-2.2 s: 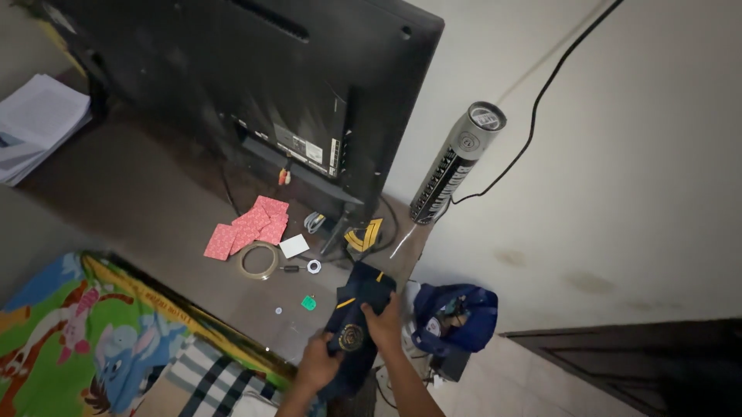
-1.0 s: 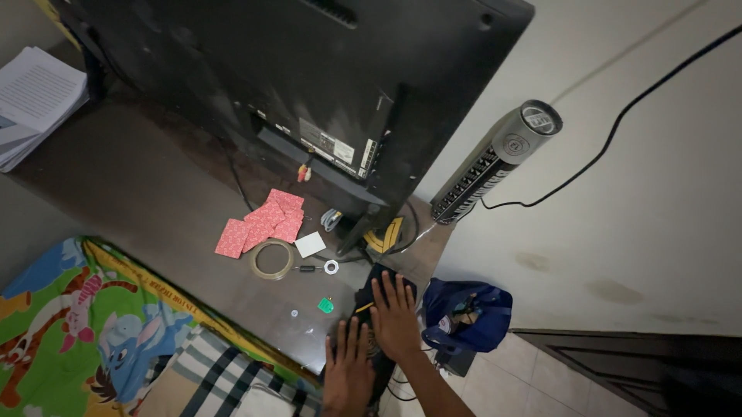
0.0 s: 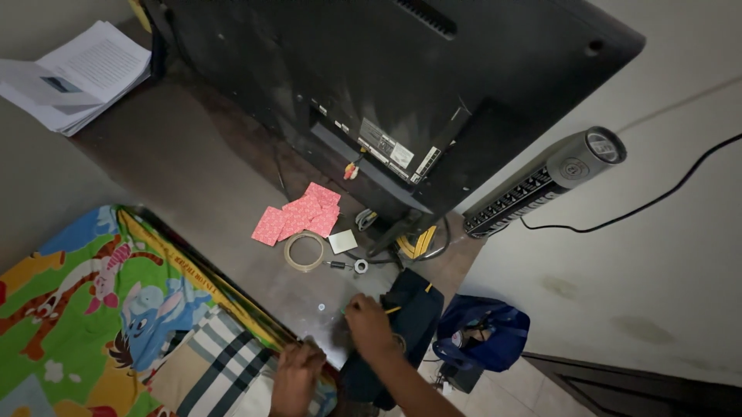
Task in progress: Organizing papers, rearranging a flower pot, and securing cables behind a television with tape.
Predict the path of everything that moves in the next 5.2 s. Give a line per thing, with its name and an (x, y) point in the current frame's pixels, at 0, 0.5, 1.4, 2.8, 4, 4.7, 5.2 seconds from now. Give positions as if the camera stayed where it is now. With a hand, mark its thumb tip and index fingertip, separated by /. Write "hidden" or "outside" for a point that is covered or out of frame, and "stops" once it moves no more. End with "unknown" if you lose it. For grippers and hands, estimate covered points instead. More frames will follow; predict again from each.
small green plastic piece: (347, 308) (343, 311) (359, 304) (446, 259) (451, 267) stops
left hand: (317, 367)/(323, 356) (317, 364)/(321, 355) (311, 328)/(314, 324) (431, 319)/(431, 303) (288, 248)/(282, 234) (278, 272)/(267, 254) (278, 288)/(269, 259)
right hand: (348, 318)/(348, 314) (351, 319)/(344, 306) (360, 310)/(360, 302) (446, 264)/(457, 251) (379, 263)/(375, 252) (326, 310)/(315, 292) (329, 364)/(318, 352)

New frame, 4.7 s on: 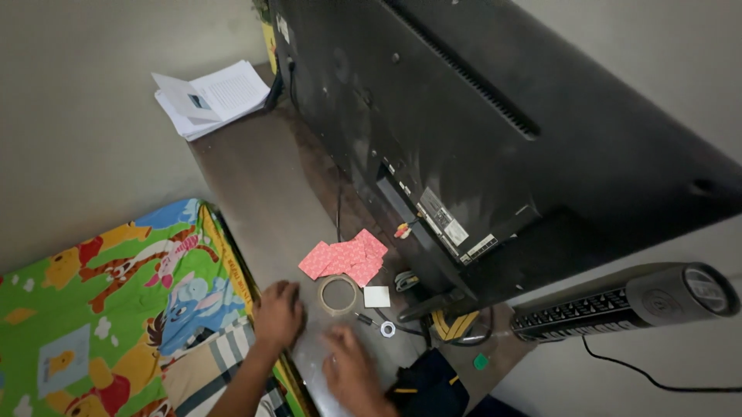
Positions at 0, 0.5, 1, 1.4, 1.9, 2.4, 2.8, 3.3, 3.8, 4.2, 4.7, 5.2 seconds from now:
stack of red-backed playing cards: (315, 261) (315, 261) (315, 261) (315, 261) (322, 260) (299, 239) (292, 237) (282, 233) stops
left hand: (298, 301)/(295, 281) (294, 318)/(295, 286) (290, 292)/(296, 281) (277, 257)/(296, 235) (247, 250)/(280, 227) (255, 256)/(284, 239) (266, 255)/(289, 245) unknown
right hand: (329, 359)/(324, 336) outside/(310, 401) (316, 320)/(319, 295) (305, 275)/(320, 253) (309, 276)/(320, 267) (282, 256)/(290, 248) (284, 256)/(288, 252) (323, 282)/(331, 287) (314, 275)/(335, 287) (318, 286)/(347, 302) (327, 280)/(346, 294) (326, 284)/(348, 297)

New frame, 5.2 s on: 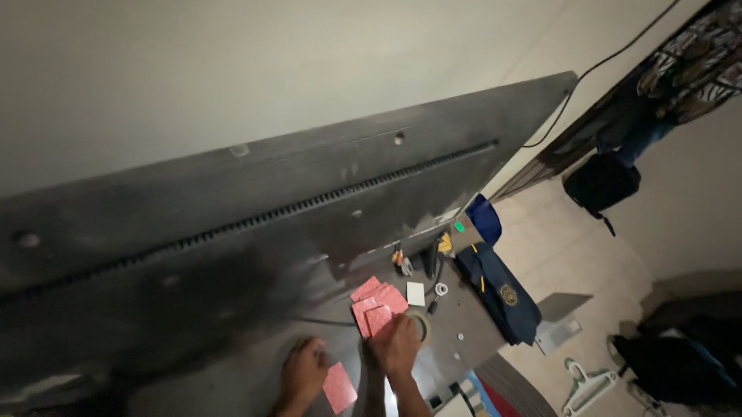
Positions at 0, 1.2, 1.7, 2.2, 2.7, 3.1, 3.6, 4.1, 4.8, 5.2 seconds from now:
stack of red-backed playing cards: (339, 388) (330, 390) (323, 389) (327, 385) (338, 381) (338, 380) (346, 376) (359, 382) (321, 359) (315, 349)
red-backed playing card: hidden hidden hidden (381, 334) (381, 334) (381, 334) (381, 334) (381, 334) (381, 334) (363, 323)
left hand: (322, 356)/(320, 347) (318, 380)/(320, 368) (307, 377)/(312, 370) (309, 375)/(312, 363) (333, 381)/(323, 369) (328, 386)/(322, 370) (337, 355)/(349, 361) (346, 354)/(357, 356) (313, 328)/(337, 344) (307, 321)/(332, 333)
right hand: (375, 340)/(396, 320) (337, 391)/(349, 365) (355, 341)/(370, 322) (328, 400)/(344, 372) (331, 393)/(341, 375) (332, 399)/(344, 371) (356, 376)/(350, 367) (352, 410)/(362, 368) (361, 342)/(371, 320) (354, 342)/(367, 316)

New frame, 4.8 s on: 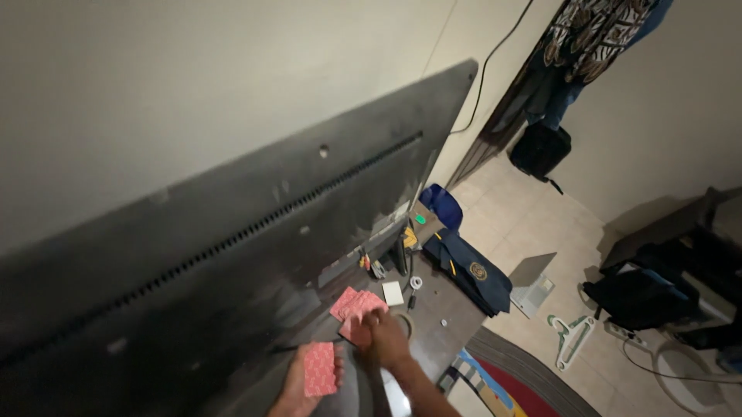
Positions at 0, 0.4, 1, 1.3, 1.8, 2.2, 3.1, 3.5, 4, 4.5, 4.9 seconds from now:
stack of red-backed playing cards: (319, 368) (317, 363) (339, 354) (344, 365) (349, 372) (338, 372) (330, 366) (328, 363) (333, 354) (340, 361) (343, 364)
red-backed playing card: (354, 328) (349, 322) (340, 348) hidden hidden hidden hidden hidden hidden hidden hidden
red-backed playing card: hidden hidden hidden hidden hidden (370, 317) (370, 321) (373, 316) (360, 331) (343, 356) hidden
left hand: (312, 343)/(339, 351) (306, 338)/(334, 343) (326, 338)/(349, 336) (335, 333)/(362, 338) (339, 330)/(369, 337) (324, 336)/(353, 340) (316, 334)/(348, 348) (315, 333)/(347, 345) (320, 325)/(350, 331) (327, 325)/(360, 329) (332, 321)/(360, 325)
right hand: (361, 342)/(365, 318) (356, 345)/(362, 316) (335, 372)/(347, 340) (342, 388)/(349, 347) (356, 402)/(344, 351) (353, 371)/(350, 350) (369, 336)/(372, 310) (368, 334)/(375, 306) (364, 355)/(366, 314) (353, 391)/(338, 342) (350, 389)/(336, 336)

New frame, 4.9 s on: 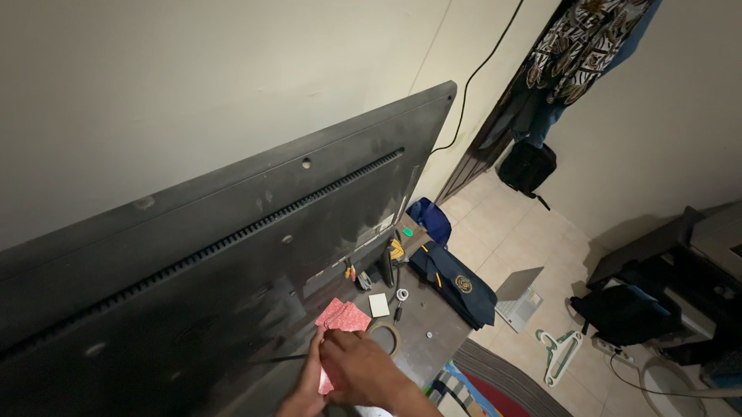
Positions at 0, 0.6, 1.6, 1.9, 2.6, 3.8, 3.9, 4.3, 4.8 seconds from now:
stack of red-backed playing cards: (326, 374) (325, 385) (326, 376) (318, 372) (319, 370) (336, 368) (336, 369) (342, 374) (344, 383)
red-backed playing card: hidden hidden (353, 324) (355, 329) (348, 327) (339, 366) (340, 367) hidden hidden
left hand: (316, 331)/(344, 335) (308, 334)/(343, 337) (304, 342)/(339, 346) (288, 337)/(333, 354) (288, 338)/(333, 356) (313, 330)/(351, 336) (315, 330)/(351, 335) (322, 330)/(361, 334) (325, 334)/(361, 338)
right hand: (332, 400)/(319, 346) (336, 397)/(318, 360) (334, 391)/(332, 358) (356, 340)/(365, 308) (347, 351)/(355, 313) (357, 382)/(335, 347) (359, 389)/(336, 351) (354, 405)/(341, 357) (355, 410)/(343, 372)

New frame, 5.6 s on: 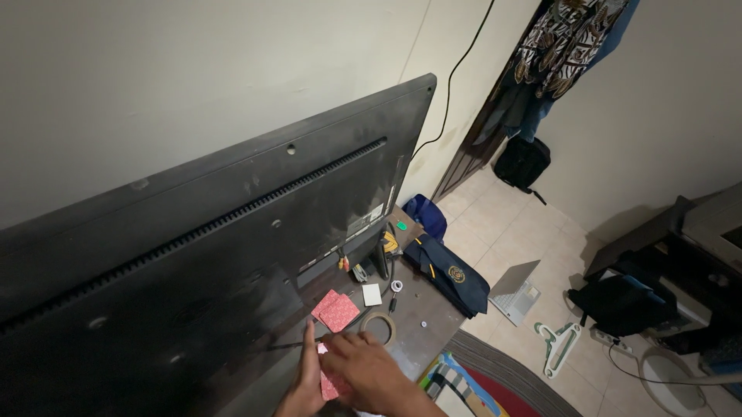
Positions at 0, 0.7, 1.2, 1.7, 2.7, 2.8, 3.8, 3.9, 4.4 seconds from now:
stack of red-backed playing cards: (328, 374) (315, 374) (300, 373) (303, 369) (331, 370) (331, 369) (327, 373) (325, 373) (320, 373)
left hand: (307, 332)/(331, 328) (284, 330)/(328, 353) (269, 332)/(316, 356) (271, 330)/(318, 352) (311, 332)/(343, 345) (311, 332)/(341, 339) (308, 327)/(342, 335) (306, 328)/(340, 336) (291, 334)/(329, 342)
right hand: (340, 402)/(324, 365) (344, 319)/(349, 312) (330, 333)/(343, 301) (333, 327)/(345, 296) (345, 394)/(329, 351) (344, 393)/(330, 351) (336, 389)/(326, 350) (335, 386)/(324, 350) (334, 330)/(341, 312)

